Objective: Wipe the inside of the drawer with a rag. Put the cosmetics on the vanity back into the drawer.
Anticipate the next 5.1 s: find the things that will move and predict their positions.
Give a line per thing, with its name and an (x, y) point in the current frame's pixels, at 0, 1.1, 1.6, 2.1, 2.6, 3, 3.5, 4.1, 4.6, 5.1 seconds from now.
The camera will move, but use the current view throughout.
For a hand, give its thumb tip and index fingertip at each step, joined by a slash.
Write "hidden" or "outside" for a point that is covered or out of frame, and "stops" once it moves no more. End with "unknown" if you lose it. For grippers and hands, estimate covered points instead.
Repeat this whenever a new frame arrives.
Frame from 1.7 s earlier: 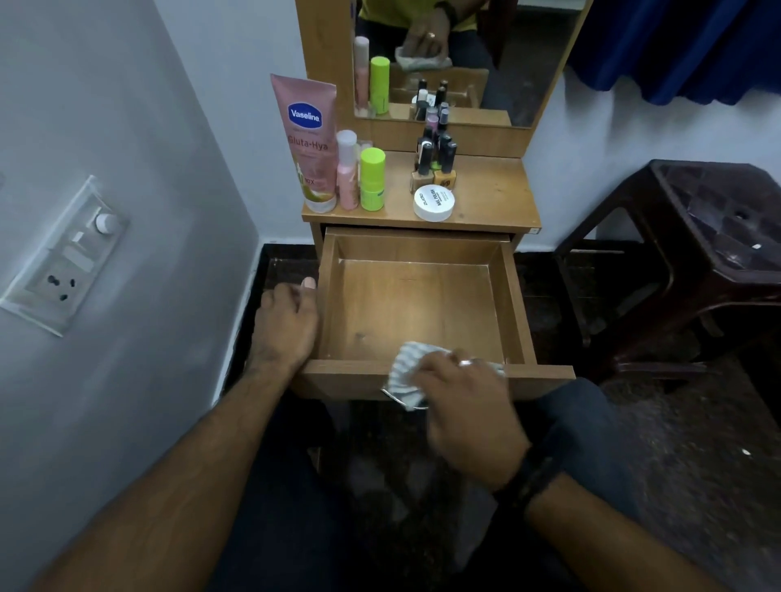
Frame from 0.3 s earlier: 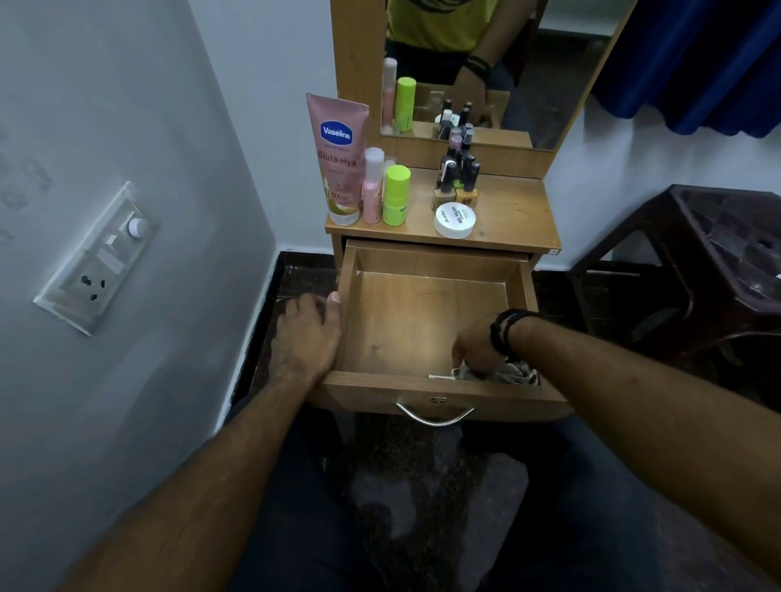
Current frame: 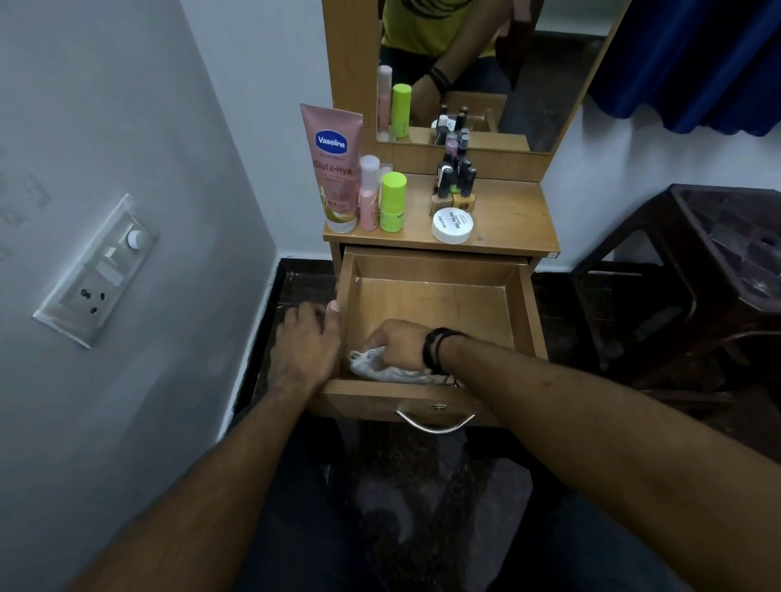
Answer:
striped grey-white rag: (384, 367) (480, 339) (547, 313) (623, 173) (557, 172) (555, 169) (569, 175) stops
round white tub: (451, 225) (451, 225) (451, 225) (451, 225) (451, 225) (451, 225) (458, 220) (464, 245) (491, 370) (503, 374)
left hand: (333, 301)/(326, 314) (370, 315)/(364, 305) (494, 325)/(490, 311) (544, 163)/(511, 139) (526, 240)/(508, 217) (523, 231)/(505, 211) (462, 230)/(451, 210) (461, 247)/(449, 242) (486, 366)/(481, 356) (492, 376)/(487, 369)
right hand: (376, 363)/(372, 363) (472, 328)/(462, 331) (516, 287)/(498, 276) (585, 189)/(583, 191) (550, 201)/(550, 188) (546, 194)/(547, 199) (482, 219)/(480, 220) (476, 239)/(483, 227) (491, 365)/(488, 352) (504, 370)/(501, 351)

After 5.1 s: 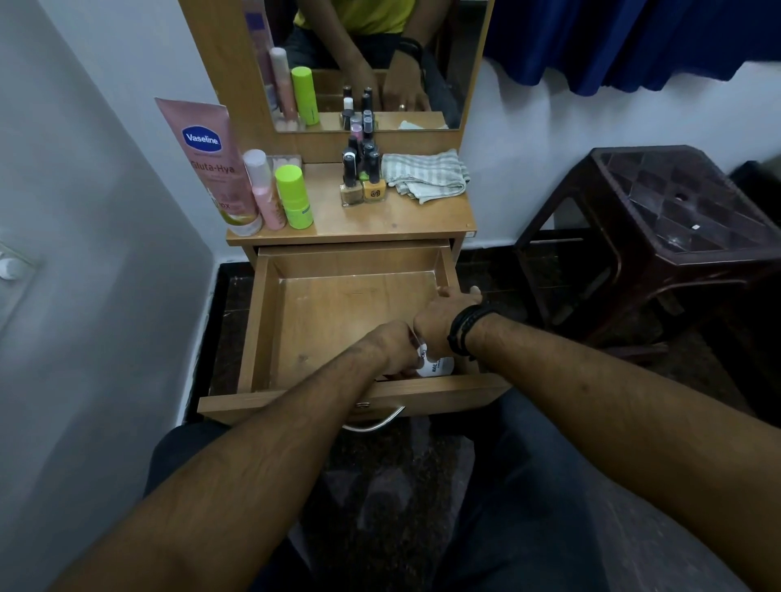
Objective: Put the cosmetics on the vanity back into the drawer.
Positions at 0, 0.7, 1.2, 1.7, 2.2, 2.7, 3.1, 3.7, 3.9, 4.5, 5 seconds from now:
beige nail polish bottle: (350, 186) (350, 186) (363, 213) (376, 242) (390, 273) (406, 264) (413, 264) (411, 268) (409, 268) stops
yellow-orange nail polish bottle: (373, 182) (373, 182) (373, 182) (373, 185) (421, 265) (423, 264) (425, 264) (424, 268) (424, 268) (424, 266) (425, 261)
left hand: (421, 365)/(417, 358) (387, 278)/(390, 283) (339, 153)/(343, 140) (347, 163)/(350, 152) (389, 238)/(392, 236) (405, 255)/(401, 252) (405, 258)/(406, 252) (402, 256)/(401, 249) (404, 254)/(402, 248) (404, 256)/(401, 245) (407, 240)/(397, 237)
right hand: (432, 358)/(430, 338) (403, 289)/(423, 288) (374, 157)/(372, 137) (375, 155)/(373, 153) (424, 235)/(422, 230) (431, 251)/(432, 249) (432, 256)/(432, 259) (430, 256)/(435, 260) (429, 257)/(431, 254) (430, 257)/(436, 257) (419, 243)/(424, 243)

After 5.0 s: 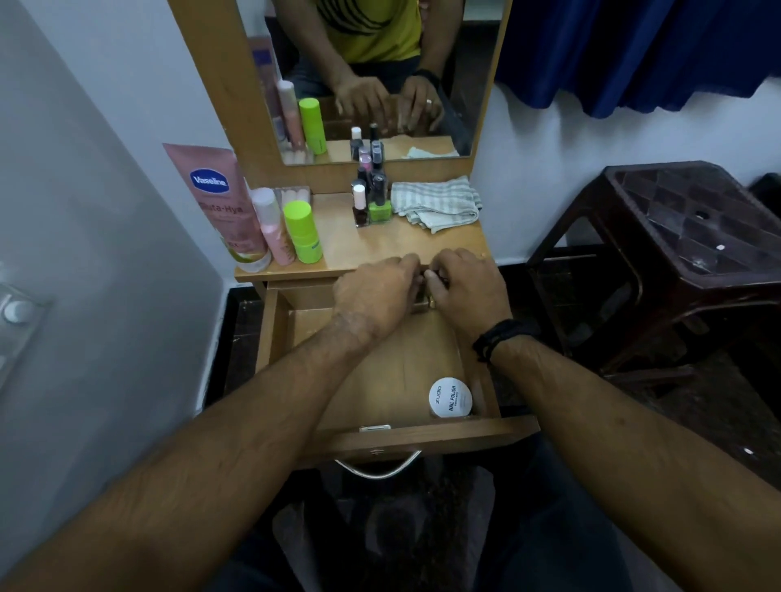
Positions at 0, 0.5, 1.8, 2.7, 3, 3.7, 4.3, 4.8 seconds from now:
dark red nail polish with white cap: (360, 206) hidden (414, 306) hidden hidden (421, 306) stops
green nail polish bottle: (379, 205) (378, 206) (440, 302) (435, 308) (435, 308) (440, 304) stops
left hand: (420, 274)/(409, 270) (351, 192)/(354, 177) (412, 284)/(416, 281) (421, 300)/(425, 298) (418, 297)/(421, 290) (398, 199)/(401, 191) (368, 195)/(359, 188) (369, 185)/(362, 175)
right hand: (432, 276)/(438, 275) (382, 199)/(374, 182) (446, 279)/(445, 279) (443, 293)/(444, 294) (442, 295)/(444, 292) (418, 223)/(421, 215) (384, 188)/(384, 177) (387, 182)/(385, 182)

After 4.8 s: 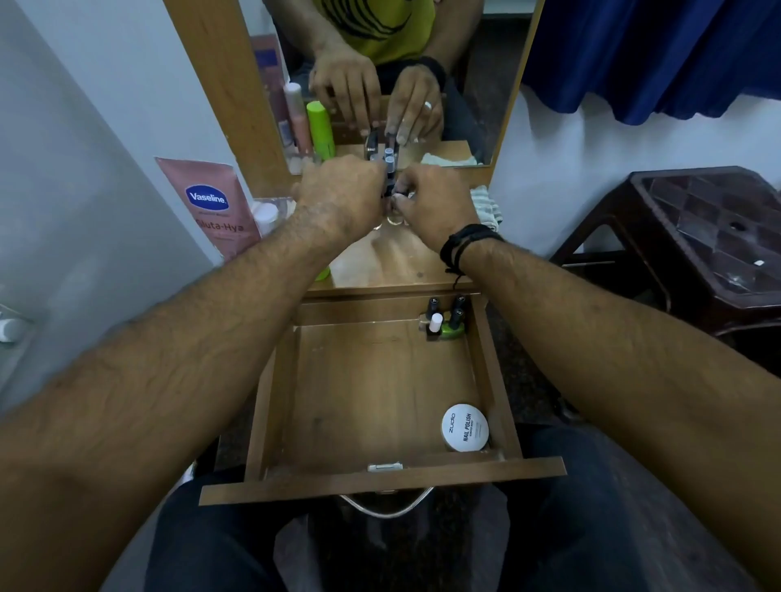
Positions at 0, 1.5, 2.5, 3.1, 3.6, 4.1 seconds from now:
gold-brown nail polish bottle: (395, 214) hidden (461, 339) stops
pale blue nail polish bottle: hidden (376, 205) hidden (375, 207) (375, 214) (395, 226)
peach nail polish bottle: hidden (391, 202) hidden (390, 193) (391, 197) (430, 251)
left hand: (382, 200)/(374, 188) (439, 340)/(442, 329) (403, 209)/(404, 201) (366, 172)/(365, 168) (375, 185)/(373, 172) (407, 199)/(402, 186)
right hand: (401, 196)/(399, 196) (463, 337)/(468, 334) (433, 235)/(432, 226) (391, 196)/(381, 183) (389, 185)/(391, 190) (440, 230)/(434, 230)

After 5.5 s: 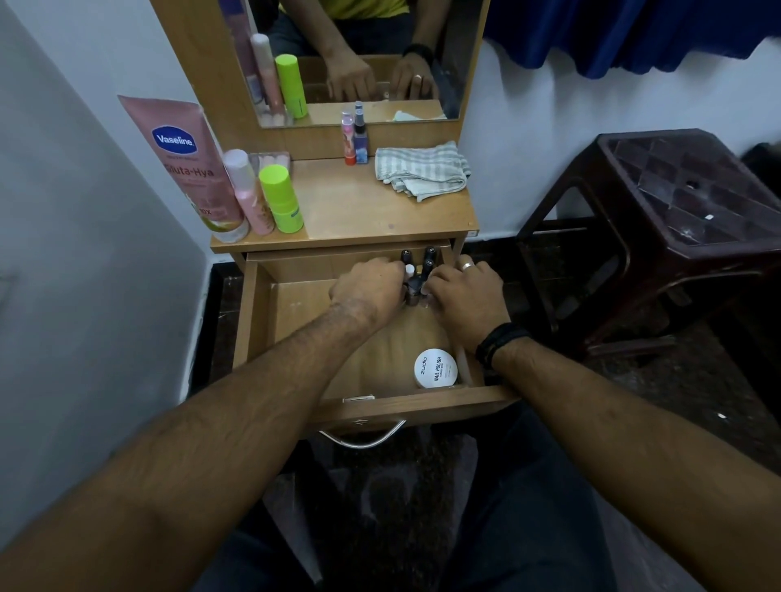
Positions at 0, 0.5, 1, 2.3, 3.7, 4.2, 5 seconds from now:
indigo nail polish bottle: (361, 146) (361, 146) (361, 146) (368, 144) (433, 302) (432, 302) (429, 308)
left hand: (402, 288)/(399, 281) (398, 286)/(395, 273) (384, 188)/(383, 175) (361, 128)/(352, 102) (421, 294)/(420, 281) (421, 298)/(417, 280) (370, 230)/(363, 220)
right hand: (436, 297)/(436, 295) (433, 294)/(437, 288) (412, 188)/(414, 179) (370, 115)/(371, 120) (442, 288)/(442, 285) (442, 290)/(441, 281) (395, 241)/(398, 230)

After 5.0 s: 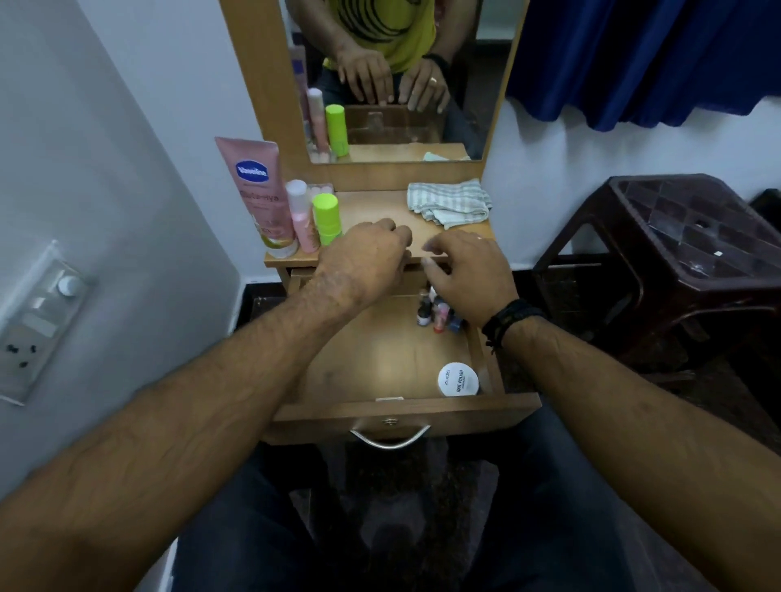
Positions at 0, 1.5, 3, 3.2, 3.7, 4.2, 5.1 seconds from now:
small pink bottle with pale cap: (303, 217) (335, 261) (427, 356) (427, 356) (427, 356) (427, 356) hidden
lime green bottle: (327, 219) (327, 219) (327, 219) (327, 219) (336, 222) (344, 226) (397, 310)
left hand: (405, 249)/(398, 241) (341, 236)/(319, 213) (393, 326)/(393, 320) (360, 270)/(354, 262) (337, 220)/(327, 186) (351, 233)/(335, 204) (396, 340)/(390, 317)
right hand: (426, 259)/(428, 250) (378, 260)/(367, 253) (404, 325)/(419, 326) (372, 275)/(372, 278) (349, 247)/(347, 235) (348, 254)/(362, 219) (406, 343)/(407, 322)

